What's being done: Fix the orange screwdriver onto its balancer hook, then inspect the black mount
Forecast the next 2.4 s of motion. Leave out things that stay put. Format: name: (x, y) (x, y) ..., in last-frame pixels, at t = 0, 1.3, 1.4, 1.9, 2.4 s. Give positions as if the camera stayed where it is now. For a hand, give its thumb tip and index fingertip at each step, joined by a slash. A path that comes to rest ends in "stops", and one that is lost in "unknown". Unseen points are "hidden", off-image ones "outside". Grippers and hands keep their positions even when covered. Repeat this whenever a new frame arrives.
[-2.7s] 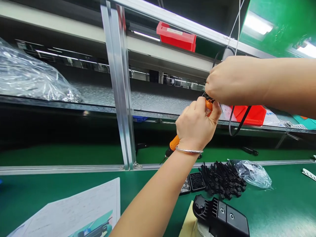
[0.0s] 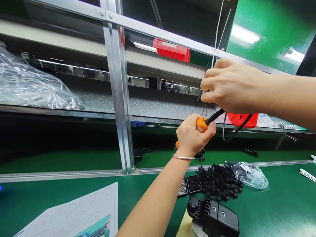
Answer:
orange electric screwdriver: (193, 133) (209, 156) (214, 158) (199, 147) (187, 139)
balancer hook on white cord: (205, 107) (210, 123) stops
left hand: (211, 121)/(203, 124) (181, 208)/(182, 210) (182, 207)/(182, 209) stops
right hand: (212, 93)/(216, 103) (200, 158)/(201, 153) (205, 160)/(204, 155) (194, 161)/(192, 156) (183, 160)/(182, 153)

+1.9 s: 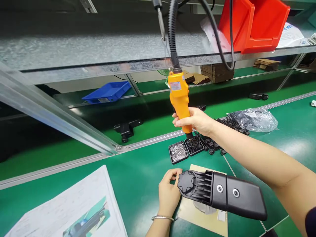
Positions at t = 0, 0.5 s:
orange electric screwdriver: (181, 102) (164, 96)
right hand: (176, 125)/(174, 118) (167, 126)/(165, 118)

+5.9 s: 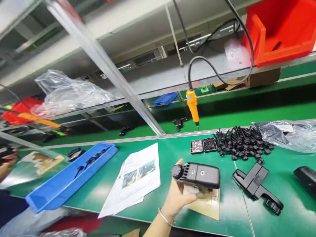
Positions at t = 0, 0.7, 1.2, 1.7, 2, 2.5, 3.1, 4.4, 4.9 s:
black mount with star knob: (196, 175) (218, 172) (220, 216) outside outside outside outside outside outside
left hand: (194, 196)/(181, 161) (184, 186)/(190, 164) outside/(167, 201) outside outside outside (197, 222)/(203, 224) outside/(193, 231) outside

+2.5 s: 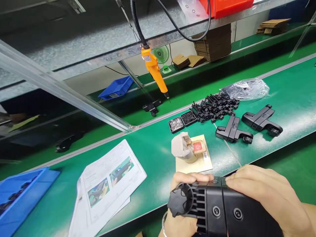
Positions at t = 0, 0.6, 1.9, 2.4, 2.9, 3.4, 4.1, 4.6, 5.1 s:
black mount with star knob: (221, 207) (219, 190) (205, 198) (213, 200) (214, 197) (201, 212) (187, 223) (190, 214) (196, 211)
left hand: (203, 205)/(192, 187) (195, 172)/(200, 174) (209, 211)/(194, 180) (205, 209)/(192, 188) (211, 213)/(195, 189) (204, 232)/(188, 188) (196, 227)/(182, 192) (188, 218)/(175, 195) (191, 216)/(176, 197)
right hand: (225, 235)/(228, 189) (215, 160)/(207, 175) (246, 205)/(235, 189) (235, 192)/(228, 177) (235, 194)/(226, 188) unknown

